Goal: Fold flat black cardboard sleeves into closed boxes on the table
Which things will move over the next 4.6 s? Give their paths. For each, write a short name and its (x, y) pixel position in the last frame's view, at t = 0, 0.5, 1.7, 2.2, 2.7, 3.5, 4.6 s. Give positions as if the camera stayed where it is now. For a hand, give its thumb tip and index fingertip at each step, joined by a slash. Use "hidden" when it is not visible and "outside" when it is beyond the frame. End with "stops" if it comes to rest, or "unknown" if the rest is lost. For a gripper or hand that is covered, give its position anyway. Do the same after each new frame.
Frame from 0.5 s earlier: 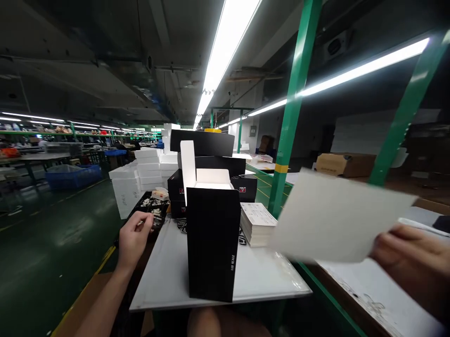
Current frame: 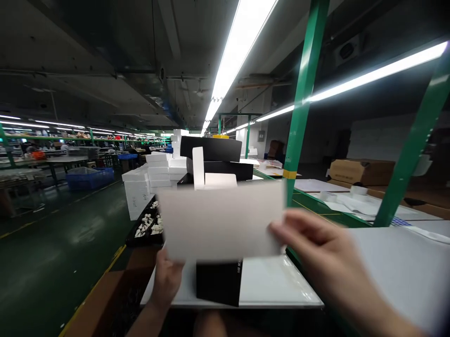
black cardboard model car box: (219, 270) (220, 246) (220, 249) (227, 243) (242, 248) (235, 254) (235, 252)
white paper insert card: (221, 222) (227, 166) hidden hidden hidden hidden hidden
left hand: (184, 246)/(184, 223) (194, 240)/(203, 209) (188, 197)/(200, 194) (206, 202)/(199, 193) (214, 196)/(213, 203) (221, 190)/(216, 191) unknown
right hand: (271, 221)/(266, 225) (235, 152)/(238, 141) (206, 172)/(201, 174) (226, 222)/(244, 187) (256, 201)/(251, 206) (243, 195)/(245, 186) (249, 192)/(242, 190)

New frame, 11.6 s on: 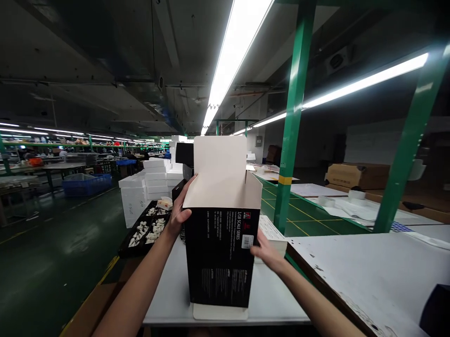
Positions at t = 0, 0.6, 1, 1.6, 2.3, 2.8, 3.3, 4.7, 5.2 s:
black cardboard model car box: (221, 248) (221, 249) (220, 251) (221, 248) (222, 248) (219, 246) (218, 242) (207, 243) (209, 262)
right hand: (253, 244)/(245, 205) (255, 204)/(237, 196) (250, 202)/(240, 196) (258, 200)/(239, 191) (244, 200)/(240, 191) (240, 194)/(234, 187) (235, 192)/(231, 185) (245, 191)/(230, 169) (274, 297)/(256, 279)

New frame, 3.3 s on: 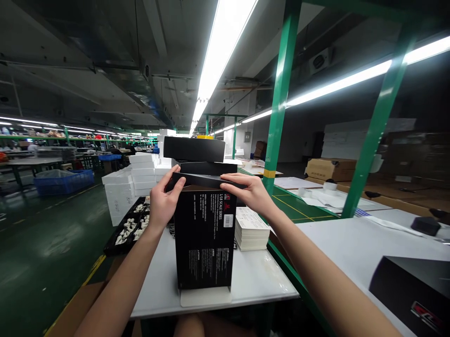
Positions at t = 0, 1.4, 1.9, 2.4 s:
black cardboard model car box: (205, 234) (194, 236) (197, 253) (199, 262)
left hand: (185, 178)/(180, 166) (134, 195)/(127, 196) (111, 218)/(114, 217) (131, 238)/(132, 227)
right hand: (222, 185)/(218, 179) (231, 184)/(218, 163) (256, 280)/(241, 265) (267, 255)/(248, 244)

